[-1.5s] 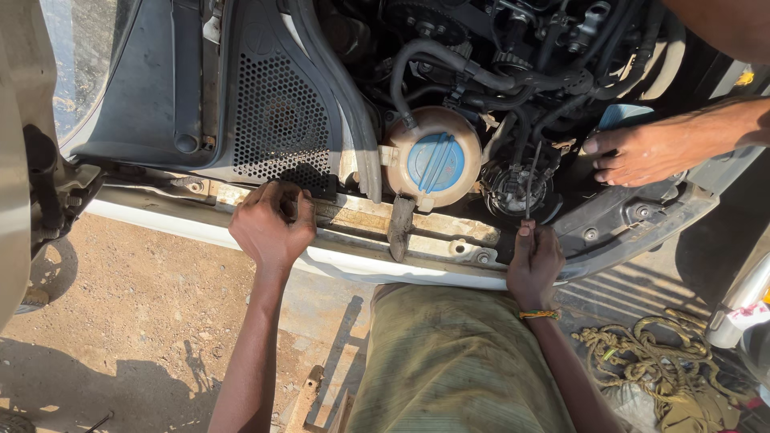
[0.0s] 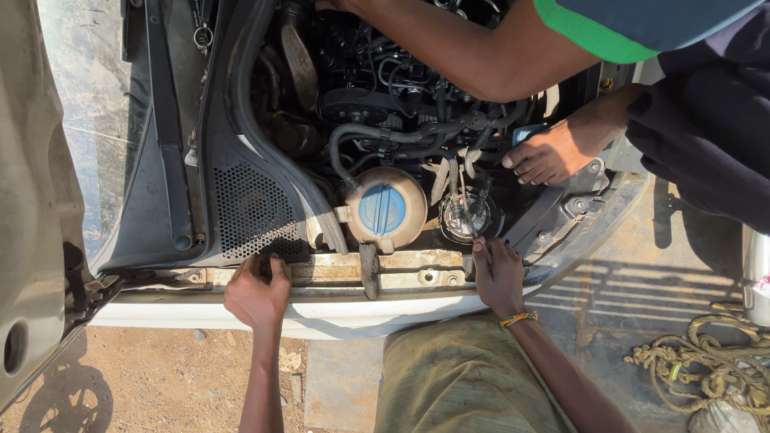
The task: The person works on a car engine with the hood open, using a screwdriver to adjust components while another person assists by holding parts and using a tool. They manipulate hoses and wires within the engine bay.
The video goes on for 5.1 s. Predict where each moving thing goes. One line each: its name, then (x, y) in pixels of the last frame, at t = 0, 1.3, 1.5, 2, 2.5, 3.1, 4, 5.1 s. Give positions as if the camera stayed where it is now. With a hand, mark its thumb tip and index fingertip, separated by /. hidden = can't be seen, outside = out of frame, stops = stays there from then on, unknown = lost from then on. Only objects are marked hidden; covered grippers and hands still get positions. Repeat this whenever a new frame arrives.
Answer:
screwdriver with pale red handle: (470, 221) (470, 242) (471, 240) (474, 240) (474, 245) (472, 233) (462, 211) (460, 210)
left hand: (274, 259)/(271, 266) (277, 281)/(272, 279) (274, 279)/(268, 279) (273, 280)/(269, 280) (268, 279)/(267, 290) (257, 283)/(258, 296) (256, 289)/(259, 298) (255, 280)/(258, 287)
right hand: (477, 243)/(487, 257) (477, 265)/(487, 262) (480, 265)/(490, 262) (482, 264)/(490, 261) (479, 265)/(485, 262) (478, 255)/(485, 254) (466, 235)/(479, 238) (467, 236)/(478, 237)

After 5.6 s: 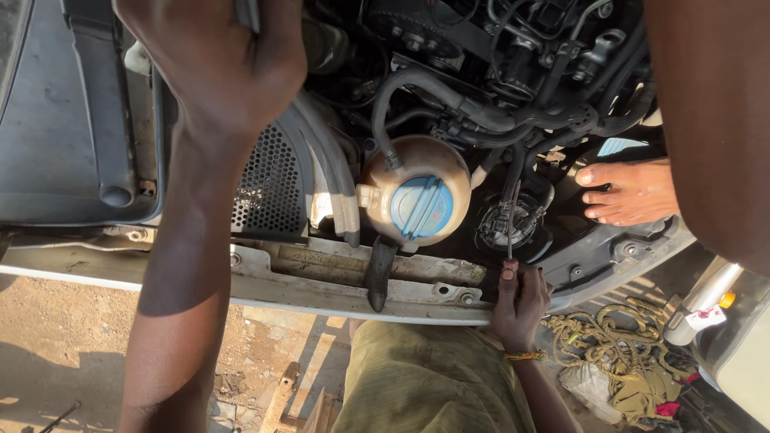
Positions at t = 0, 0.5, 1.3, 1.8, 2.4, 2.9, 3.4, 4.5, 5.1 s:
screwdriver with pale red handle: (510, 236) (501, 254) (507, 208) (507, 204) (487, 234) (482, 225) (491, 231) (515, 253) (512, 252)
right hand: (509, 270)/(510, 273) (498, 292)/(497, 291) outside outside outside outside outside outside outside

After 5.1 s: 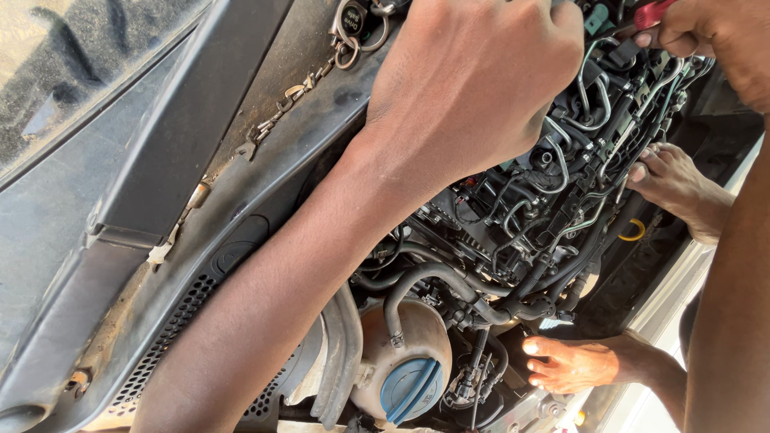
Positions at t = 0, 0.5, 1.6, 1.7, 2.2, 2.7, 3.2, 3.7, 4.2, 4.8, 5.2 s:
screwdriver with pale red handle: (475, 407) (475, 408) hidden hidden (414, 274) (445, 272) (468, 286) (490, 291) (493, 293) (461, 280) (457, 272)
left hand: (505, 57)/(514, 47) (491, 59)/(505, 41) (507, 64)/(510, 57) (511, 63)/(506, 62) (507, 68)/(509, 65) (519, 53)/(530, 29) (497, 176)/(506, 152) (484, 172)/(505, 180) (515, 122)/(523, 113) (578, 62)/(587, 55) (569, 83)/(569, 66)
right hand: (660, 33)/(660, 50) (636, 45)/(656, 61) (617, 184)/(621, 183) (557, 288)/(564, 280) (432, 321)/(437, 300) (443, 323)/(450, 302) (468, 339)/(459, 308) (487, 350)/(453, 320) (491, 355)/(457, 325) (456, 329)/(437, 310) (447, 320)/(434, 306)

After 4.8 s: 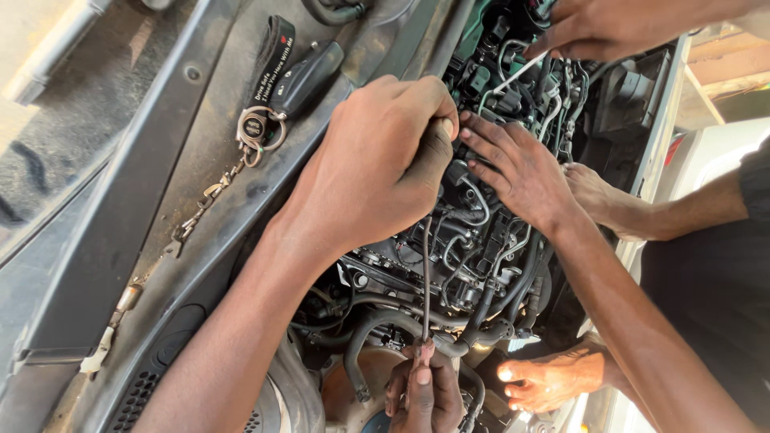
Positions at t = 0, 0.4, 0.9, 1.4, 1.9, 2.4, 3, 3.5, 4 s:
screwdriver with pale red handle: (426, 315) (423, 308) (420, 308) (417, 305) (422, 316) (441, 323) (410, 328) (416, 331) (420, 329)
left hand: (436, 130)/(441, 126) (437, 146)/(431, 135) (435, 149)/(427, 139) (436, 150)/(428, 142) (438, 146)/(433, 137) (435, 147)/(425, 142) (435, 159)/(427, 151) (434, 155)/(429, 148) (434, 157)/(422, 152)
right hand: (430, 366)/(411, 350) (423, 358)/(410, 346) (418, 359)/(412, 340) (415, 356)/(408, 340) (426, 370)/(423, 348) (434, 379)/(430, 359) (411, 380)/(413, 358) (420, 378)/(418, 360) (424, 377)/(421, 359)

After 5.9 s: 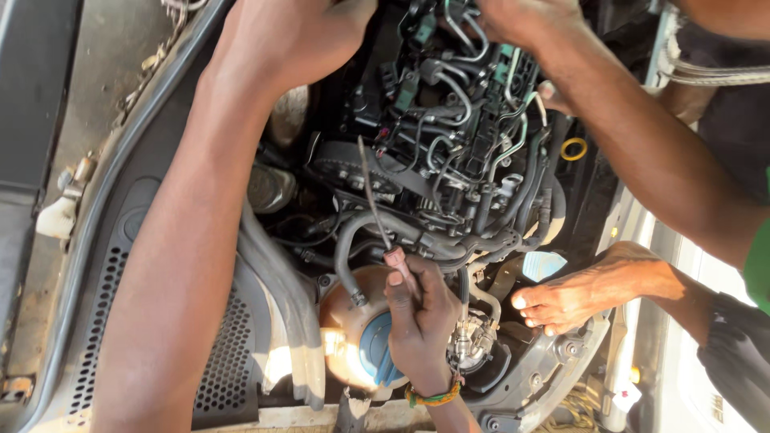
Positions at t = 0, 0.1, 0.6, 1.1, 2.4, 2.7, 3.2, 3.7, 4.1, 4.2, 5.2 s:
screwdriver with pale red handle: (383, 233) (380, 235) (379, 233) (385, 236) (415, 229) stops
left hand: outside/(348, 10) outside/(356, 6) outside outside/(369, 2) outside outside outside outside outside outside (350, 0)/outside
right hand: (394, 274)/(397, 263) (393, 275)/(396, 265) (394, 277)/(397, 269) (398, 276)/(401, 268) (419, 266)/(416, 260) (416, 268)/(414, 262) (416, 268)/(415, 260) (417, 266)/(415, 260) stops

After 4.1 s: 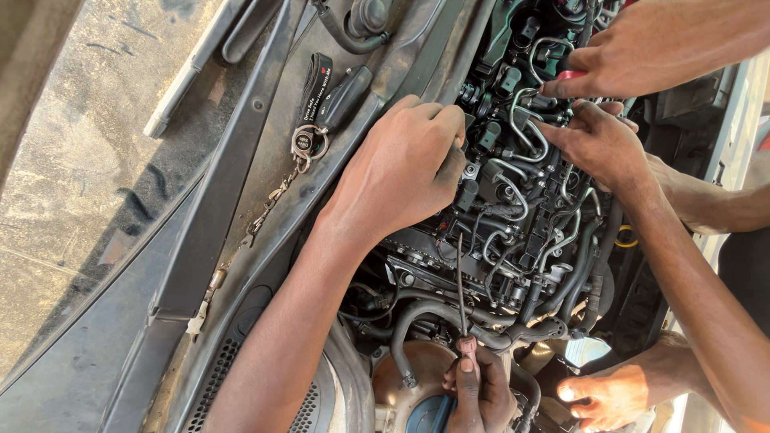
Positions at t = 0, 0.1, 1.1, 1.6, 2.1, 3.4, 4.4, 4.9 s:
screwdriver with pale red handle: (462, 315) (462, 316) (467, 320) (467, 318) (471, 319) (481, 318) stops
left hand: (452, 155)/(448, 149) (452, 154)/(447, 150) (447, 154)/(442, 150) (450, 155)/(437, 154) (448, 155)/(435, 156) (450, 152)/(449, 147) (454, 151)/(437, 146) (433, 153)/(423, 146)
right hand: (469, 359)/(464, 347) (470, 359)/(464, 347) (473, 359)/(466, 346) (474, 361)/(467, 348) (477, 364)/(472, 350) (485, 363)/(478, 349) (489, 363)/(482, 350) (489, 360)/(484, 344)

